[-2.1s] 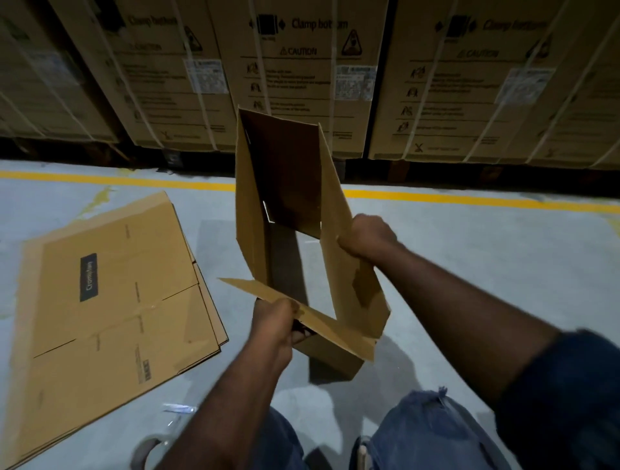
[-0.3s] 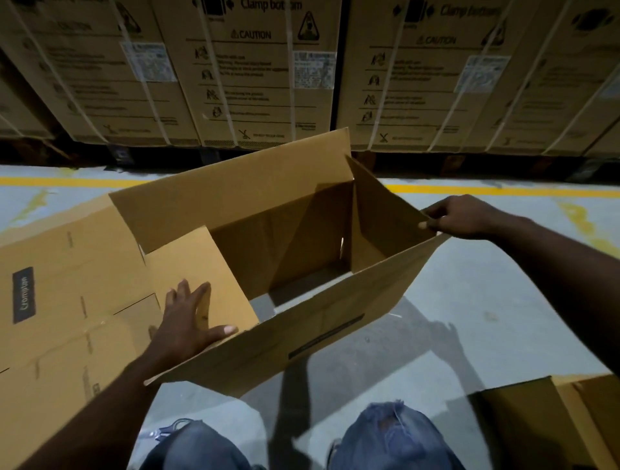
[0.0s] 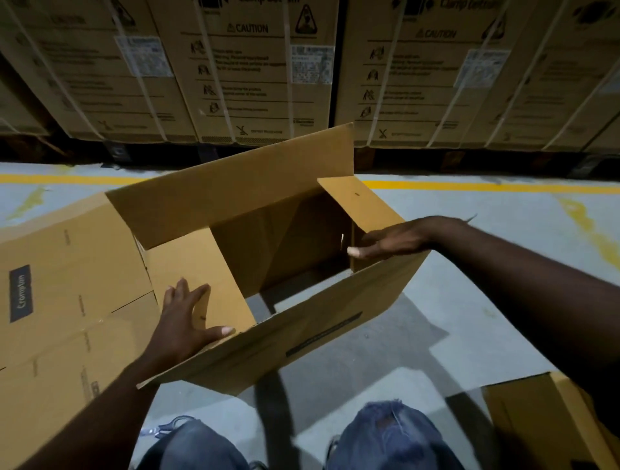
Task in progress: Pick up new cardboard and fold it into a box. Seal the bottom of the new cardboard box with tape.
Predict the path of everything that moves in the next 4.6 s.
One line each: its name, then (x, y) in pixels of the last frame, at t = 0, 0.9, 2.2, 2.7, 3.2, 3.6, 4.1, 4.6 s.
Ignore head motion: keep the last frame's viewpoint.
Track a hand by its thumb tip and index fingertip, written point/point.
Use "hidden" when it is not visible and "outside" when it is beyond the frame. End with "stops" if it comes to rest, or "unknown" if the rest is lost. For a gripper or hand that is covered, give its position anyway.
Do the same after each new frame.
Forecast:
brown cardboard box: (281, 264) (266, 262) (246, 261) (259, 283) (263, 282) (244, 287) (119, 335) (147, 323)
roll of clear tape: outside outside outside outside outside outside outside (106, 431)
left hand: (231, 330)/(205, 285) (148, 285)/(173, 280) (185, 302)/(187, 285) (163, 289)/(163, 281) (160, 292)/(134, 291) (113, 303)/(120, 302) (124, 459)/(109, 467) unknown
right hand: (347, 254)/(360, 246) (323, 242)/(336, 204) (270, 192)/(261, 156) (286, 267)/(269, 242) (218, 283)/(223, 252) (147, 304)/(152, 272) (142, 304)/(148, 273) unknown

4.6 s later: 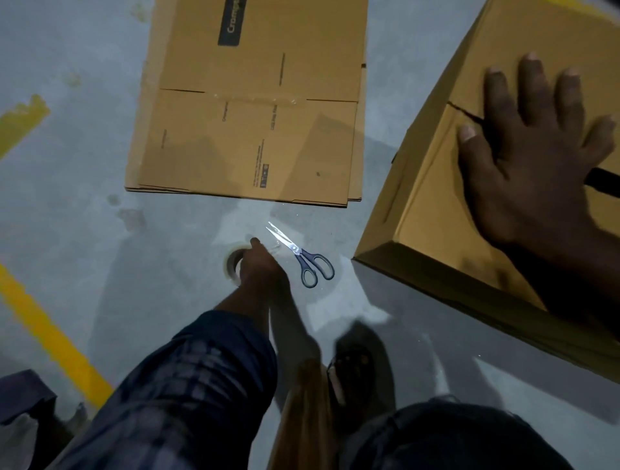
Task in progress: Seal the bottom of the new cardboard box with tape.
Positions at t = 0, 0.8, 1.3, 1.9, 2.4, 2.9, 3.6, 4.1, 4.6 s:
roll of clear tape: (285, 239) (491, 57) outside outside outside outside outside outside outside

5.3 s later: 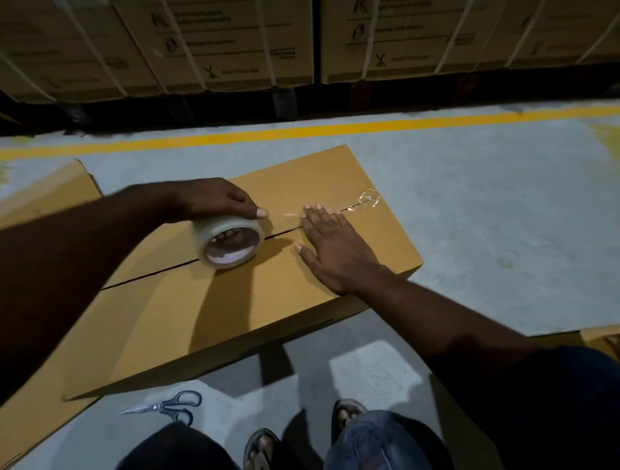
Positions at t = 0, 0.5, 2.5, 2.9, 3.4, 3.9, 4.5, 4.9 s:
brown cardboard box: (247, 271) (232, 273) (236, 264) (237, 260) (233, 263) (216, 273) (221, 262) (235, 251)
roll of clear tape: (230, 241) (136, 271) (84, 302) (41, 310) outside (11, 332) (47, 325) (60, 331)
left hand: (267, 216)/(257, 223) (193, 257)/(170, 254) (114, 291)/(84, 288) (102, 298)/(69, 302) (57, 310)/(31, 312) (63, 318)/(55, 313) (87, 306)/(82, 301) (95, 306)/(102, 300)
right hand: (299, 245)/(305, 212) (289, 248)/(302, 211) (148, 316)/(162, 266) (100, 340)/(127, 277) (100, 343)/(121, 279) (99, 340)/(122, 281) (80, 359)/(78, 283) (109, 357)/(96, 284)

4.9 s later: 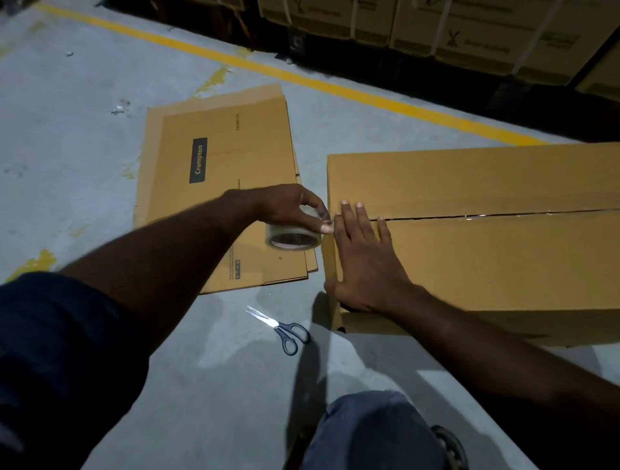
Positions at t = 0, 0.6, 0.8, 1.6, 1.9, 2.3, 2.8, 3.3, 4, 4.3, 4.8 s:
brown cardboard box: (475, 242) (488, 239) (487, 239) (479, 244) (470, 242) (468, 248) (384, 251) stops
roll of clear tape: (294, 235) (265, 251) (257, 250) (277, 261) (280, 263) (279, 256) (281, 258) (291, 261) (281, 255) (273, 256) (272, 258)
blue-handled scissors: (281, 329) (281, 329) (281, 329) (281, 329) (281, 329) (281, 329) (281, 329) (277, 327) (299, 318) (322, 331) (320, 296)
left hand: (331, 229)/(330, 224) (300, 236)/(295, 230) (289, 236)/(287, 231) (312, 247)/(304, 239) (308, 252)/(299, 240) (304, 246)/(300, 232) (305, 244)/(304, 233) (312, 243)/(310, 236) (309, 244)/(310, 234) (308, 244)/(306, 233) (306, 248)/(299, 233)
right hand: (326, 280)/(340, 210) (346, 287)/(352, 218) (343, 284)/(350, 217) (332, 271)/(346, 228) (339, 280)/(346, 224) (316, 271)/(339, 229) (285, 342)/(289, 346) (291, 343)/(287, 346) (296, 348)/(298, 346) (307, 357)/(316, 349) (297, 314)/(306, 328)

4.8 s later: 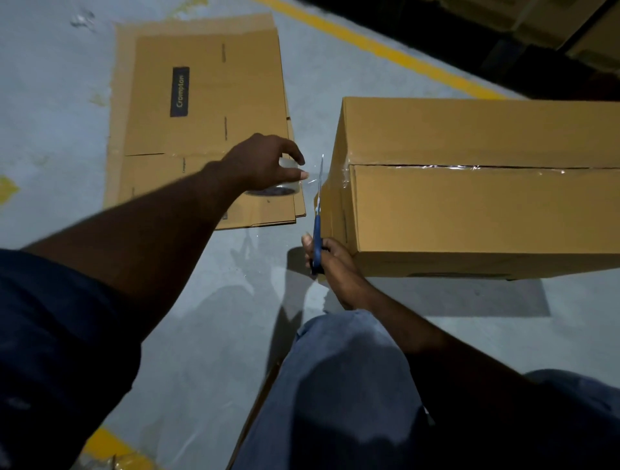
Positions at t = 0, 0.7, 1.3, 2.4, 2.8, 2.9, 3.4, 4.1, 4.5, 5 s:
brown cardboard box: (475, 186) (475, 186) (475, 186) (475, 186) (475, 186) (475, 186) (475, 186) (475, 186) (475, 186) (459, 172)
roll of clear tape: (272, 183) (264, 184) (235, 215) (235, 291) (238, 295) (242, 297) (249, 296) (236, 306) (233, 294) (262, 312)
blue-handled scissors: (318, 223) (321, 215) (313, 236) (267, 285) stops
left hand: (308, 173)/(300, 161) (296, 173)/(296, 159) (261, 191)/(258, 189) (252, 273)/(254, 274) (252, 274)/(258, 274) (255, 274)/(262, 274) (256, 281)/(263, 276) (240, 284)/(247, 286) (235, 288)/(220, 270) (309, 196)/(308, 185)
right hand: (298, 234)/(302, 253) (305, 229)/(305, 242) (300, 252)/(304, 263) (264, 275)/(253, 264) (260, 279)/(253, 276) (258, 284)/(252, 281) (262, 284)/(266, 283) (267, 276)/(260, 274) (258, 275)/(259, 267) (331, 187)/(344, 151)

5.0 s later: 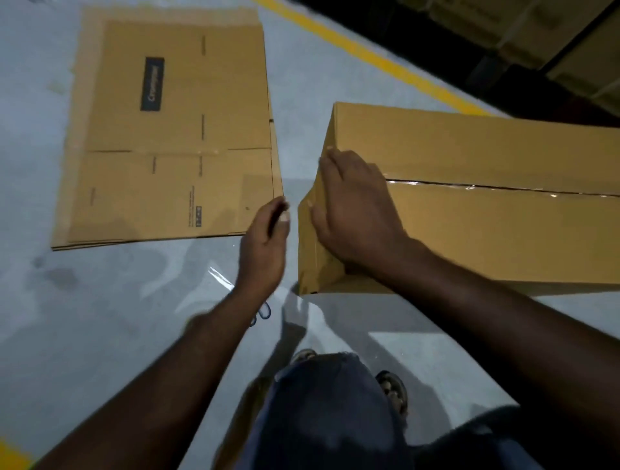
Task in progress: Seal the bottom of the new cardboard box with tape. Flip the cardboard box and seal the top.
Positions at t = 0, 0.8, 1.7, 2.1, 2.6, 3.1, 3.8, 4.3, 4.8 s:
brown cardboard box: (465, 204) (493, 209) (422, 137) (417, 144) stops
roll of clear tape: (195, 325) (195, 325) (195, 325) (195, 325) (202, 325) (194, 324) (232, 253) (482, 318) (500, 240)
left hand: (291, 212)/(290, 198) (377, 130)/(343, 99) (356, 159)/(321, 143) (312, 181)/(287, 174) (213, 312)/(191, 308) (236, 328)/(223, 317) (249, 254)/(246, 237) (400, 239)/(388, 192) (415, 225)/(367, 180)
right hand: (316, 204)/(330, 165) (387, 269)/(405, 266) (458, 205)/(485, 208) (394, 204)/(424, 175) (250, 301)/(252, 287) (237, 330)/(234, 324) (245, 259)/(249, 251) (381, 198)/(385, 206) (536, 227)/(531, 236)

